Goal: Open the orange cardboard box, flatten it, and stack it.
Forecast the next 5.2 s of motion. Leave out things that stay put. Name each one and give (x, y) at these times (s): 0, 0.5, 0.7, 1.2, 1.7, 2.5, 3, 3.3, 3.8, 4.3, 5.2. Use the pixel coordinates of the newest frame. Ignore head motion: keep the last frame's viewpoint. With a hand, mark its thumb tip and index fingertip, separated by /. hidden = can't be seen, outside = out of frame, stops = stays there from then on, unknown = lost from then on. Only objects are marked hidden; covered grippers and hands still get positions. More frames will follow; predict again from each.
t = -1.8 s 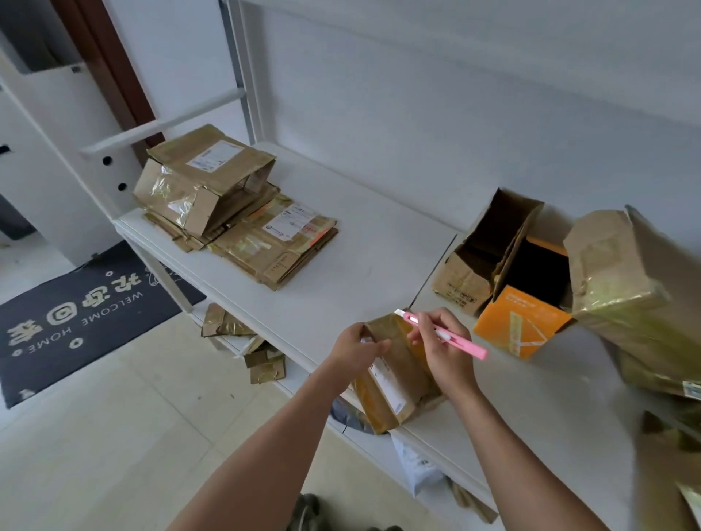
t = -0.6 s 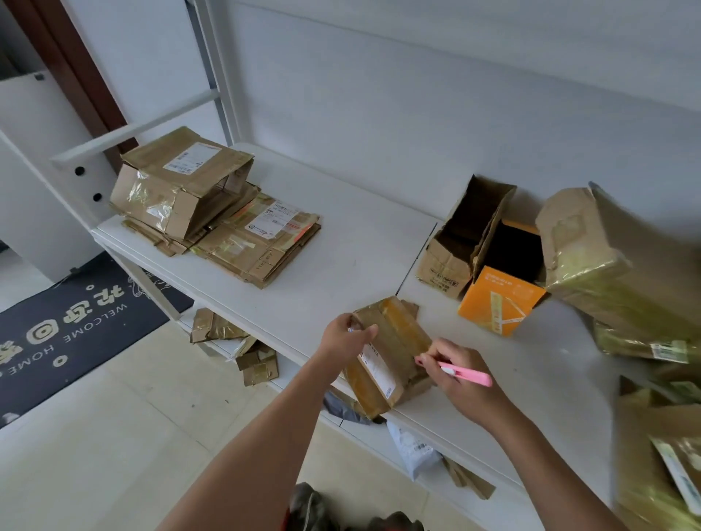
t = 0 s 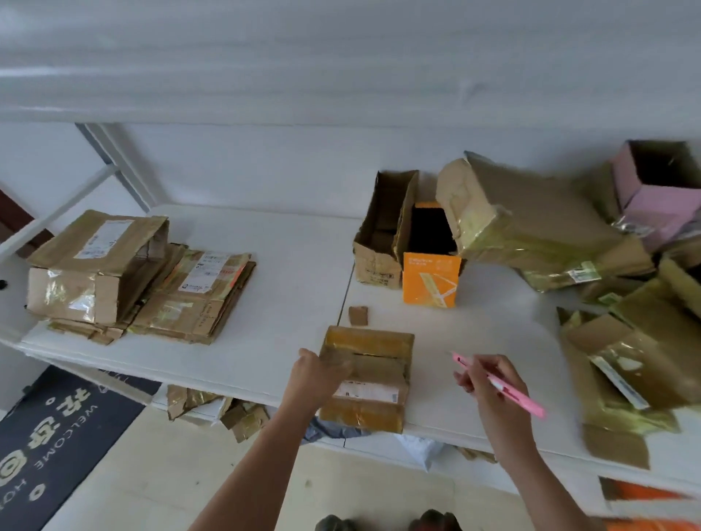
small brown cardboard box with amber tape: (368, 379) (385, 381) (384, 381) (383, 380) (381, 382) (373, 355) (370, 343) (376, 352) (374, 350) (374, 349) (381, 355)
pink utility knife: (499, 384) (478, 371) (471, 368) (461, 367) (457, 398) (473, 396) (462, 361) (470, 357) (459, 354) (453, 359) (478, 386)
left hand: (348, 362)/(320, 355) (379, 368)/(357, 327) (378, 369)/(357, 327) (378, 367)/(356, 327) (379, 369)/(357, 326) (356, 343)/(328, 326) (374, 350)/(337, 327) (369, 353)/(345, 315) (364, 339)/(342, 306) (380, 358)/(340, 310) (379, 371)/(360, 320)
right hand: (468, 355)/(466, 367) (450, 350)/(446, 364) (443, 346)/(441, 360) (436, 346)/(436, 355) (430, 371)/(438, 385) (444, 367)/(443, 377) (438, 336)/(437, 345) (442, 335)/(442, 343) (433, 333)/(433, 341) (426, 337)/(433, 350) (486, 383)/(473, 353)

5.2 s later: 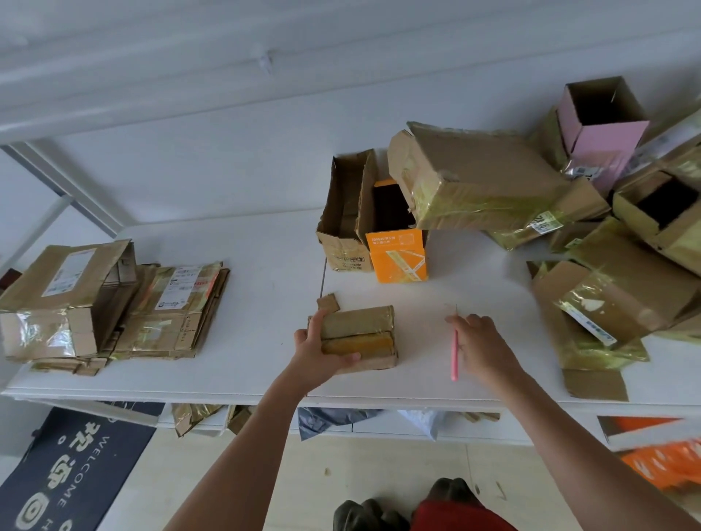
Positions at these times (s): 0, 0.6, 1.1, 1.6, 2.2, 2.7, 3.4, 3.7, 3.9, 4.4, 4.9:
small brown cardboard box with amber tape: (357, 338) (319, 347) (314, 355) (317, 366) (330, 357) (319, 353) (340, 329) (338, 340) (343, 348) (348, 343) (330, 354)
pink utility knife: (455, 350) (408, 330) stops
left hand: (356, 354)/(332, 308) (299, 347)/(280, 340) (304, 360)/(290, 345) (291, 371)/(276, 346) (323, 340)/(295, 340) (287, 372)/(278, 332) (279, 347)/(289, 334) (311, 332)/(280, 314) (308, 345)/(297, 320) (298, 367)/(307, 370) (287, 378)/(292, 379)
right hand: (464, 345)/(449, 319) (336, 359)/(339, 329) (315, 344)/(320, 320) (330, 334)/(325, 326) (349, 342)/(345, 317) (342, 324)/(332, 300) (355, 320)/(368, 285) (373, 333)/(355, 299) (376, 334)/(351, 303) (373, 342)/(388, 295) (361, 391)/(343, 380)

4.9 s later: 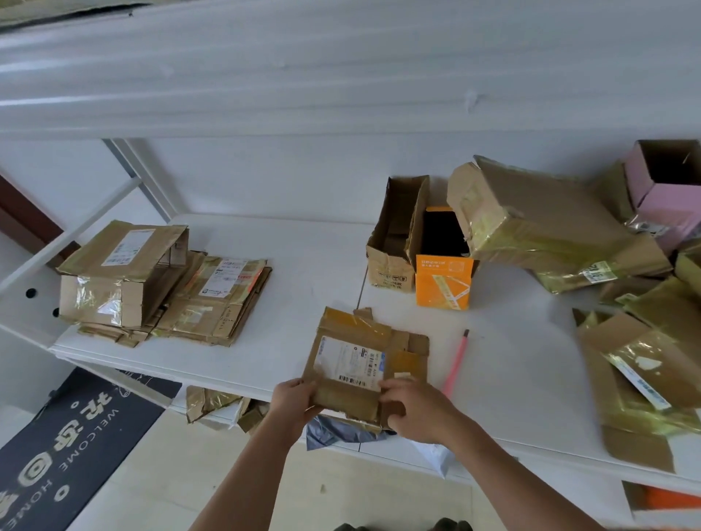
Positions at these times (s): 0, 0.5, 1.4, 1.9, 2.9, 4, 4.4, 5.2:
small brown cardboard box with amber tape: (365, 367) (360, 360) (362, 363) (359, 354) (328, 369) stops
pink utility knife: (456, 363) (456, 363) (456, 363) (456, 363) (456, 363) (456, 363) (456, 363) (476, 351)
long brown cardboard box with yellowish tape: (535, 217) (535, 217) (535, 217) (535, 217) (535, 217) (372, 310) (383, 341) (385, 341)
left hand: (319, 383)/(322, 385) (346, 375)/(335, 342) (348, 358)/(344, 338) (348, 355)/(340, 339) (398, 288)/(391, 254) (349, 307)/(328, 315) (365, 317)/(365, 330) (373, 333)/(347, 325)
right hand: (392, 409)/(373, 395) (372, 390)/(372, 355) (378, 363)/(392, 357) (370, 353)/(381, 331) (559, 227)/(541, 267) (390, 302)/(391, 259) (373, 324)/(381, 284) (501, 375)/(493, 352)

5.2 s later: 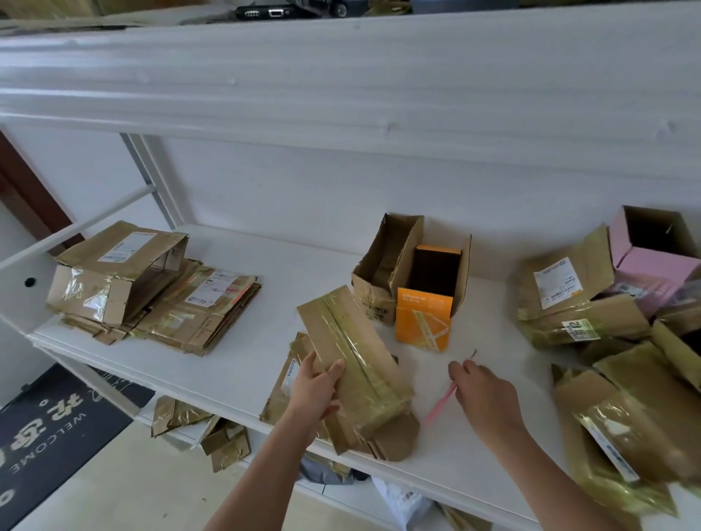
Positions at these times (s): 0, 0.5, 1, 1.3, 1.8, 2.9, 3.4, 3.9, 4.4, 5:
pink utility knife: (447, 394) (442, 338) (422, 370) (408, 314) (390, 327) (381, 337) (426, 389) (496, 445) (520, 432) (511, 416)
long brown cardboard box with yellowish tape: (355, 370) (354, 371) (365, 388) (378, 388) (378, 390) (379, 390) (375, 390) (378, 389) (384, 385) (378, 402)
left hand: (342, 359)/(319, 348) (341, 358)/(339, 361) (351, 378)/(347, 389) (360, 376)/(351, 388) (367, 372)/(354, 380) (369, 370)/(355, 384) (366, 368)/(354, 382) (374, 368)/(330, 316) (361, 322)/(338, 313) (384, 369)/(384, 348)
right hand: (470, 423)/(464, 398) (422, 338)/(425, 347) (402, 361)/(396, 349) (385, 309)/(381, 308) (372, 315)/(369, 320) (364, 332)/(367, 332) (397, 387)/(405, 398) (455, 423)/(459, 431) (479, 398)/(481, 401) (483, 386)/(480, 396)

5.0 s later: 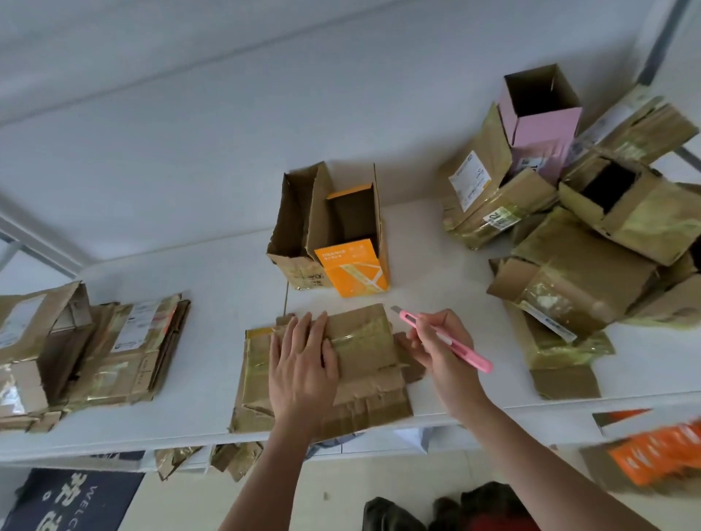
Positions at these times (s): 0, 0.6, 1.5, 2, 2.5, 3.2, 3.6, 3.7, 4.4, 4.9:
pink utility knife: (444, 339) (445, 340) (445, 337) (437, 342) (450, 367) (445, 349) (464, 379) (472, 385) (411, 308) (383, 323)
long brown cardboard box with yellowish tape: (334, 370) (335, 371) (338, 370) (336, 371) (336, 372) (335, 371) (335, 371) (334, 371) (328, 384) (341, 396)
left hand: (323, 340)/(322, 316) (322, 342)/(319, 316) (322, 342)/(320, 317) (322, 342)/(320, 317) (321, 344)/(321, 318) (322, 343)/(326, 314) (322, 343)/(327, 317) (322, 343)/(325, 316) (275, 361)/(219, 388) (318, 354)/(306, 352)
right hand: (417, 317)/(418, 328) (423, 327)/(414, 331) (428, 325)/(418, 323) (416, 333)/(408, 334) (428, 355)/(424, 360) (423, 340)/(418, 341) (435, 369)/(431, 371) (442, 374)/(436, 379) (391, 297)/(391, 300) (363, 310)/(363, 311)

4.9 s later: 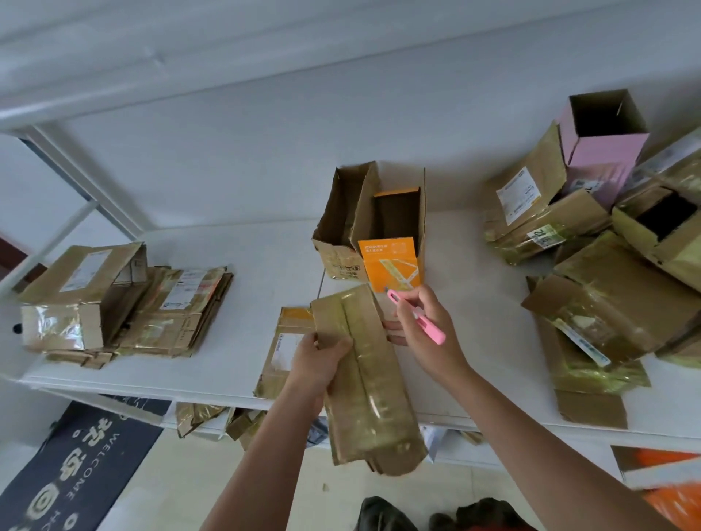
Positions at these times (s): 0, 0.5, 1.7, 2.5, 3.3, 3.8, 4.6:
pink utility knife: (416, 316) (423, 318) (461, 331) (467, 343) (493, 351) (485, 371) (509, 366)
long brown cardboard box with yellowish tape: (366, 378) (381, 389) (358, 341) (367, 345) stops
left hand: (350, 336)/(337, 333) (384, 345)/(374, 325) (312, 297)/(302, 311) (366, 332)/(351, 299) stops
right hand: (399, 301)/(398, 302) (409, 301)/(409, 305) (450, 305)/(447, 302) (450, 330)/(445, 330) (471, 339)/(470, 345) (461, 360)/(460, 365) (481, 353)/(479, 362)

